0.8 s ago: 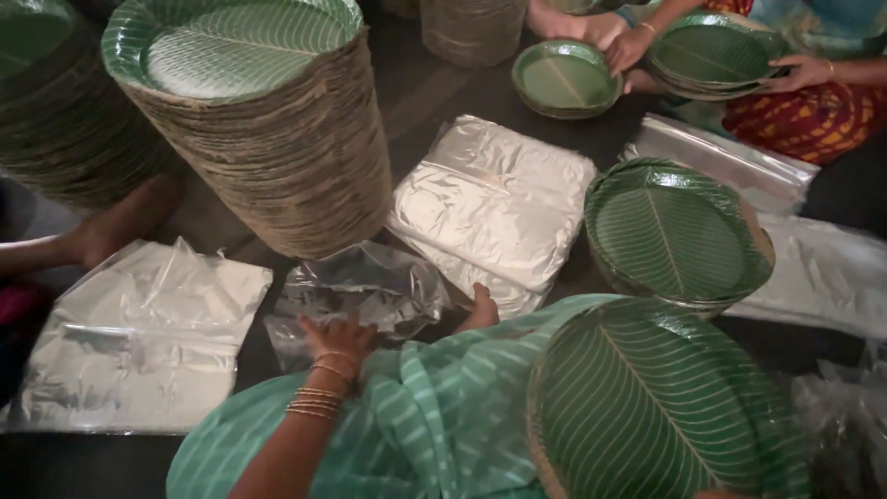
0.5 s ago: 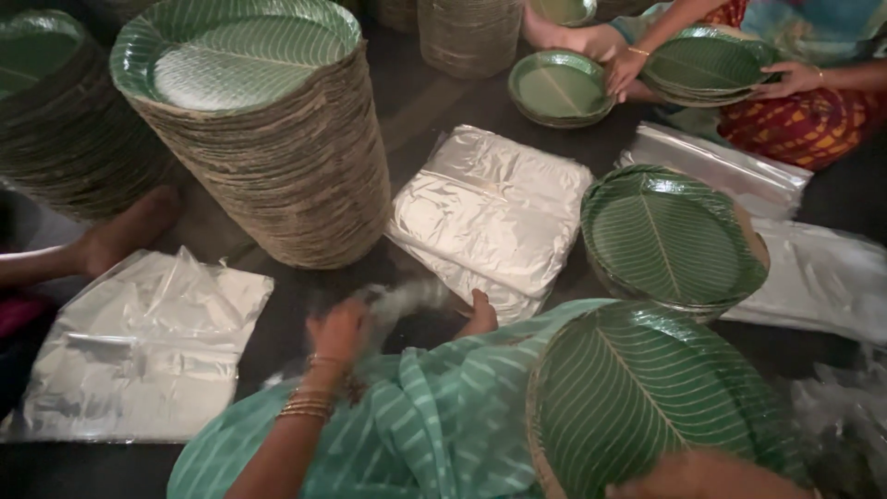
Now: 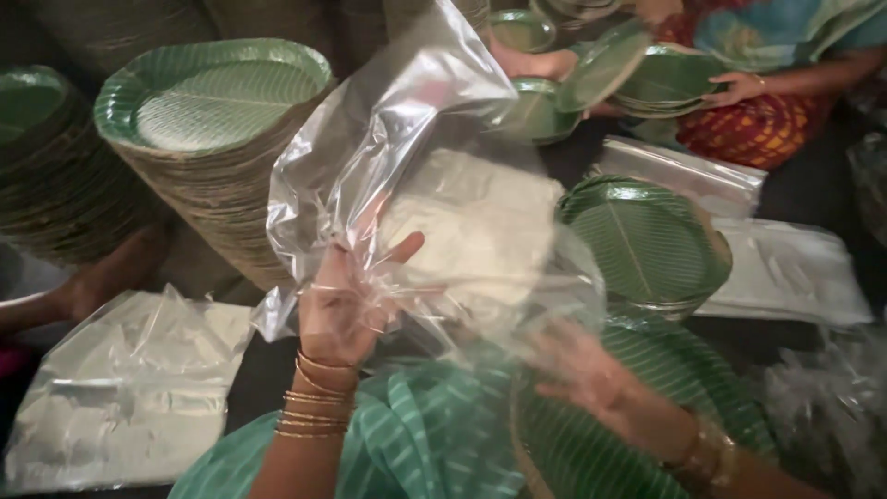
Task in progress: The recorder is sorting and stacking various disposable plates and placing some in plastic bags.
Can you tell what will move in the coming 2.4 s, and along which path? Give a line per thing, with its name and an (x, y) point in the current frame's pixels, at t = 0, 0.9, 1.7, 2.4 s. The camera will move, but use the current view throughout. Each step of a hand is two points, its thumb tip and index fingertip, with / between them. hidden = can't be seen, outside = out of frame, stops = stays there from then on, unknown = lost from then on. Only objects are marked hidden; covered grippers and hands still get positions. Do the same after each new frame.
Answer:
clear plastic bag: (409, 215) (454, 237) (462, 272) (523, 323)
left hand: (345, 255)/(365, 218) (363, 272)/(378, 238) (351, 277)/(377, 255) (514, 371)/(523, 358)
right hand: (591, 385)/(555, 315) (623, 300)/(585, 290) (615, 327)/(620, 322) (703, 315)/(597, 291)

